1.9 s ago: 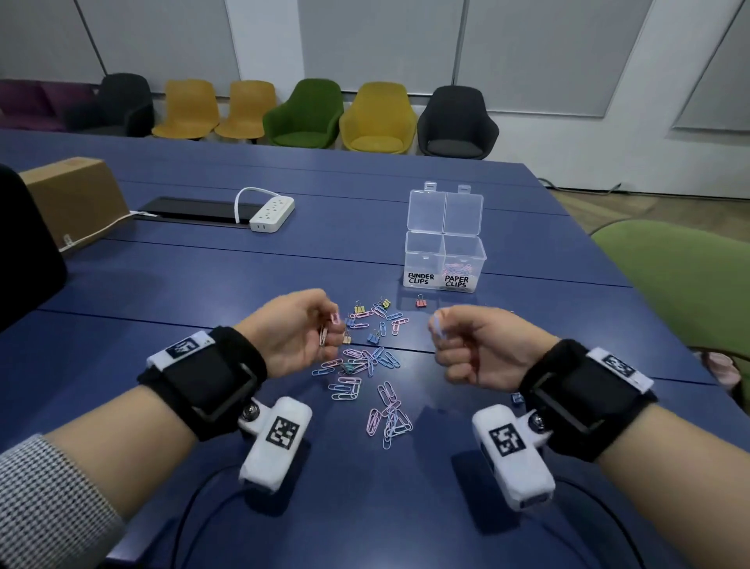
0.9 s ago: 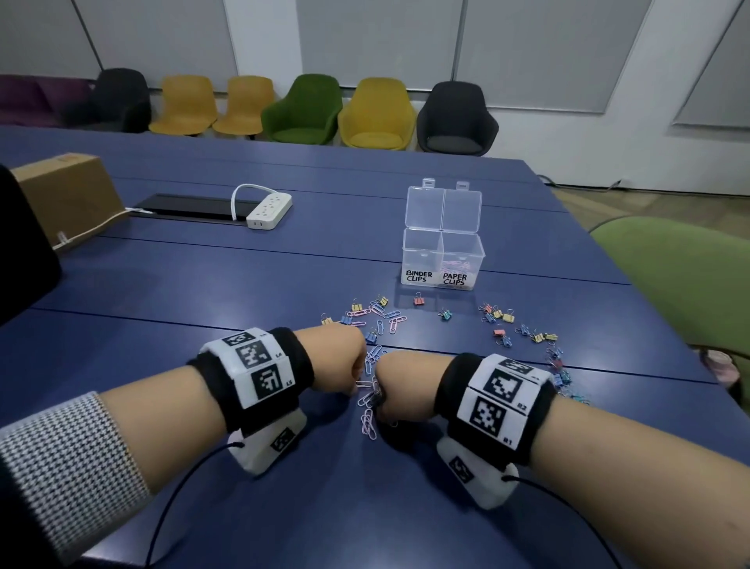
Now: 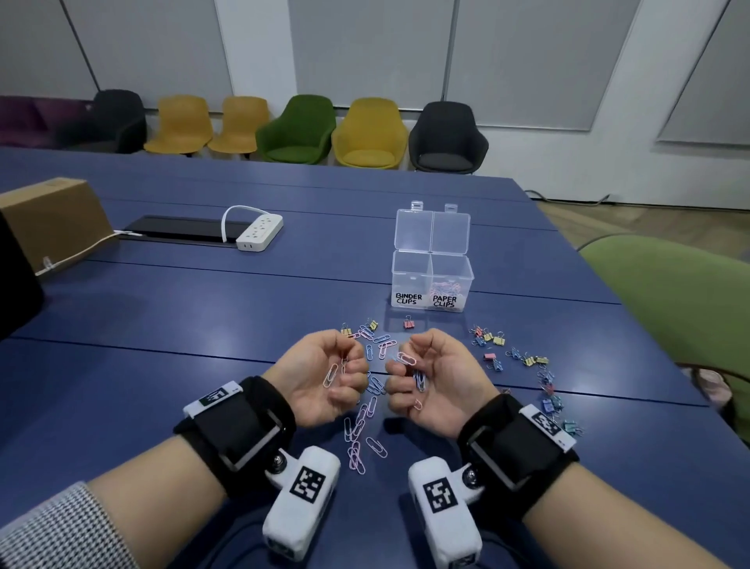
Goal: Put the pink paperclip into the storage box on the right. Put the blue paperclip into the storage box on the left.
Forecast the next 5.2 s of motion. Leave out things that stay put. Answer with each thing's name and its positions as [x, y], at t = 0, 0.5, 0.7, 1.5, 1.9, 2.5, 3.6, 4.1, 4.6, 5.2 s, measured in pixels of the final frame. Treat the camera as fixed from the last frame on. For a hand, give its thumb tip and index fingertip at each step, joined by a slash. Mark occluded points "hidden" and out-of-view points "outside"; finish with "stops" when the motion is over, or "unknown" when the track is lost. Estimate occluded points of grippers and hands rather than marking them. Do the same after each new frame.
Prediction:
bunch of pastel paperclips: [332, 374] [348, 363] hidden hidden hidden hidden hidden hidden hidden hidden
left hand: [357, 348]/[351, 357] [373, 355]/[375, 365] [409, 284]/[396, 300] [405, 192]/[443, 219] [335, 263]/[337, 269] [319, 378]/[293, 364] [302, 362]/[314, 361] [285, 324]/[299, 318] [323, 335]/[316, 336] [324, 349]/[318, 339]
right hand: [406, 343]/[421, 363] [428, 361]/[447, 349] [454, 333]/[446, 321] [456, 197]/[461, 220] [446, 210]/[451, 233] [371, 358]/[385, 341] [394, 367]/[399, 366] [404, 297]/[405, 294] [368, 322]/[362, 324] [363, 347]/[359, 339]

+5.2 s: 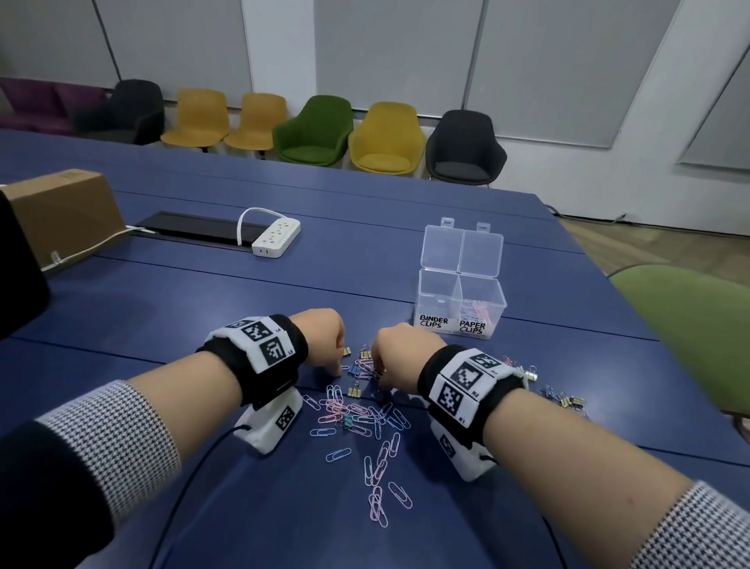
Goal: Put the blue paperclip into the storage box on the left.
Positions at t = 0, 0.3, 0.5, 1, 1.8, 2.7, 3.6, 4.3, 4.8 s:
left hand: [342, 370]/[336, 360] [337, 367]/[322, 367] [336, 379]/[322, 383] [346, 310]/[347, 312] [357, 282]/[366, 299] [366, 375]/[366, 352] [369, 375]/[370, 371] [374, 375]/[359, 368] unknown
right hand: [385, 372]/[380, 362] [393, 374]/[398, 376] [397, 394]/[416, 384] [434, 359]/[449, 361] [373, 345]/[382, 361] [405, 397]/[405, 393] [443, 403]/[452, 398] [401, 434]/[427, 420] [408, 421]/[407, 422]

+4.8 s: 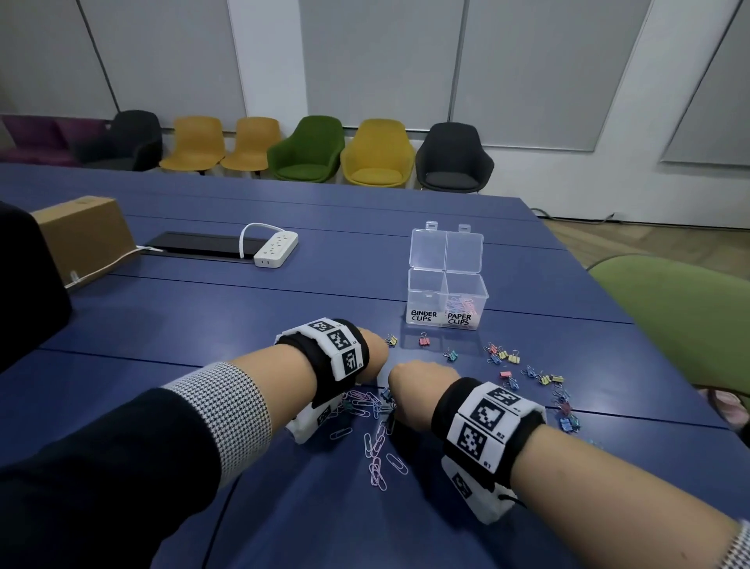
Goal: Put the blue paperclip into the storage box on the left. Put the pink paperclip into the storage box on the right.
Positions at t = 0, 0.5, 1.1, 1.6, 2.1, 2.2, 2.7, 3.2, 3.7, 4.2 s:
bunch of pink and blue paperclips: hidden [434, 340] hidden hidden hidden [387, 343] [470, 350] hidden hidden hidden
bunch of pink paperclips: hidden [371, 331] hidden hidden hidden [356, 344] [360, 360] hidden hidden hidden
right hand: [403, 401]/[402, 403] [436, 350]/[452, 350] [400, 347]/[396, 352] [360, 394]/[357, 386] [368, 377]/[381, 387] [384, 347]/[398, 354] [446, 314]/[455, 330] [435, 372]/[474, 387] [494, 217]/[512, 242] [470, 225]/[464, 247]

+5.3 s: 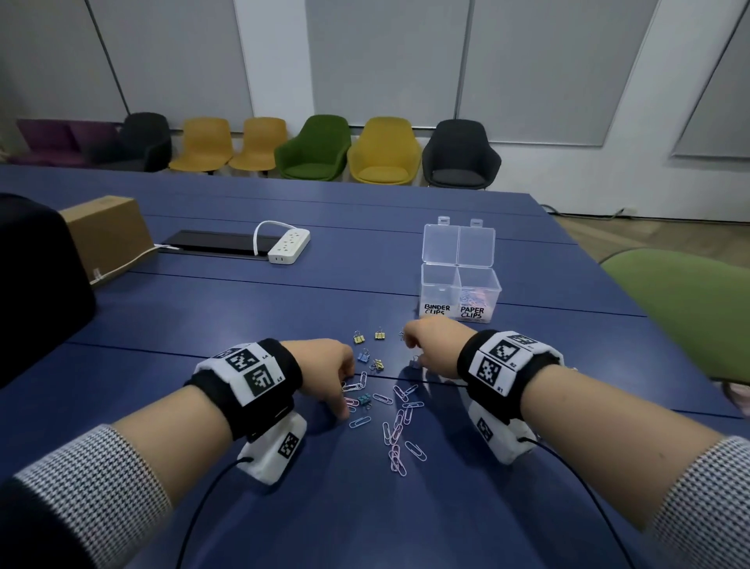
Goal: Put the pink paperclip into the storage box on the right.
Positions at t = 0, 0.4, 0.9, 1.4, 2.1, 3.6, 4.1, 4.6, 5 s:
bunch of pink and white paperclips: hidden hidden hidden [347, 345] hidden hidden [330, 361] [347, 373] hidden
left hand: [351, 415]/[351, 377] [349, 414]/[357, 389] [347, 392]/[358, 402] [351, 346]/[360, 334] [358, 379]/[373, 373] [375, 399]/[358, 407] [336, 343]/[343, 350] [375, 406]/[365, 394] [374, 429]/[380, 398]
right hand: [419, 351]/[409, 345] [406, 397]/[393, 392] [411, 405]/[410, 402] [407, 356]/[409, 339] [408, 388]/[378, 391] [406, 398]/[420, 405] [435, 364]/[428, 360] [439, 420]/[408, 408] [432, 453]/[391, 413]

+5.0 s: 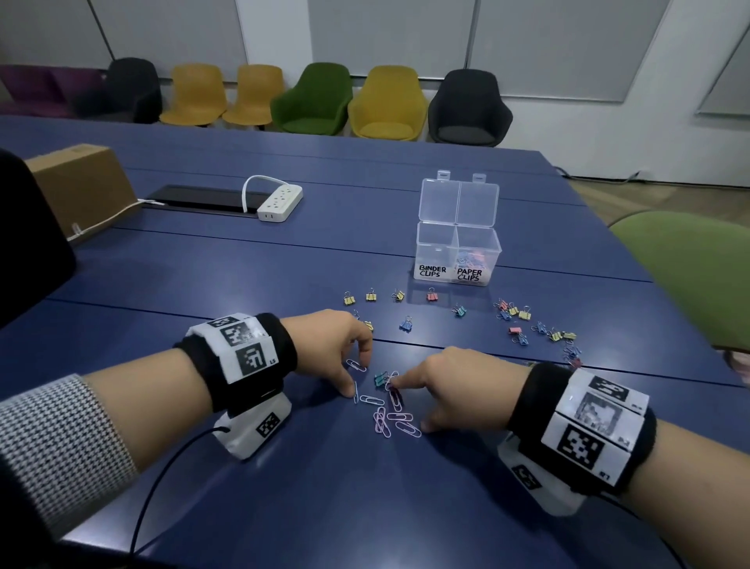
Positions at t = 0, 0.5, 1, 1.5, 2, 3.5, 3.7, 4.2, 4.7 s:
bunch of pink and white paperclips: hidden hidden hidden hidden [361, 333] hidden hidden [323, 363] [332, 375]
bunch of pink paperclips: hidden hidden hidden hidden [462, 354] hidden hidden [470, 369] hidden
left hand: [358, 391]/[366, 361] [357, 381]/[361, 354] [365, 389]/[358, 362] [366, 385]/[355, 379] [361, 333]/[348, 332] [357, 385]/[346, 390] [357, 395]/[338, 399] [369, 349]/[347, 344] [377, 368]/[374, 373]
right hand: [416, 417]/[376, 376] [400, 411]/[387, 395] [397, 415]/[396, 395] [404, 412]/[412, 412] [459, 346]/[452, 347] [388, 397]/[379, 399] [423, 410]/[442, 405] [454, 372]/[484, 376] [457, 356]/[459, 376]

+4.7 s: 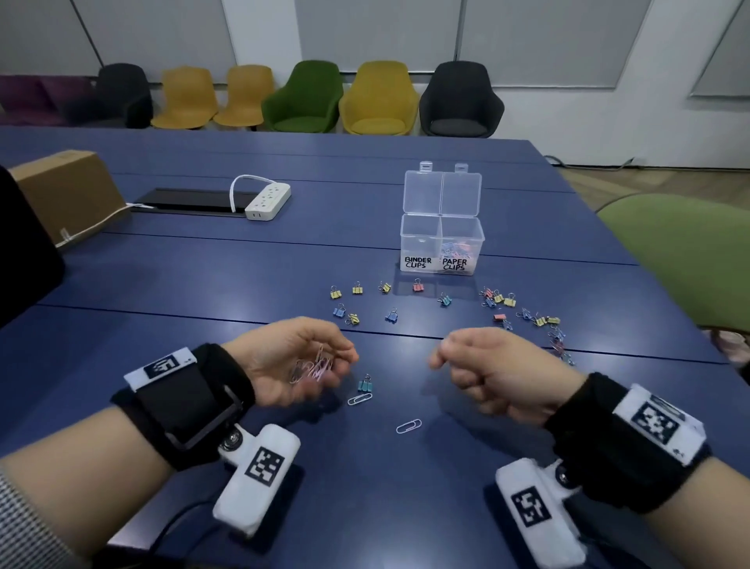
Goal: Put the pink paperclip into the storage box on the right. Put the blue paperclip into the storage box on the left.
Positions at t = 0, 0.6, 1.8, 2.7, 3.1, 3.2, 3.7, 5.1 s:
bunch of pink and white paperclips: [314, 367] hidden [448, 202] hidden hidden hidden hidden hidden
bunch of colorful binder clips: [563, 364] [563, 364] [563, 364] [563, 364] [554, 359] [525, 357] [431, 338] [476, 299]
bunch of yellow and blue binder clips: [346, 309] [346, 309] [346, 309] [346, 309] [357, 326] [363, 332] [411, 325] hidden
left hand: [359, 359]/[356, 364] [358, 391]/[342, 394] [443, 166]/[456, 181] [353, 277]/[351, 279] [365, 371]/[377, 318] [366, 386]/[384, 323] [412, 345]/[418, 321] [412, 262]/[410, 254]
right hand: [438, 344]/[440, 364] [419, 421]/[420, 424] [508, 163]/[503, 185] [523, 271]/[533, 272] [547, 405]/[547, 354] [521, 390]/[524, 351] [447, 341]/[434, 332] [467, 292]/[468, 285]

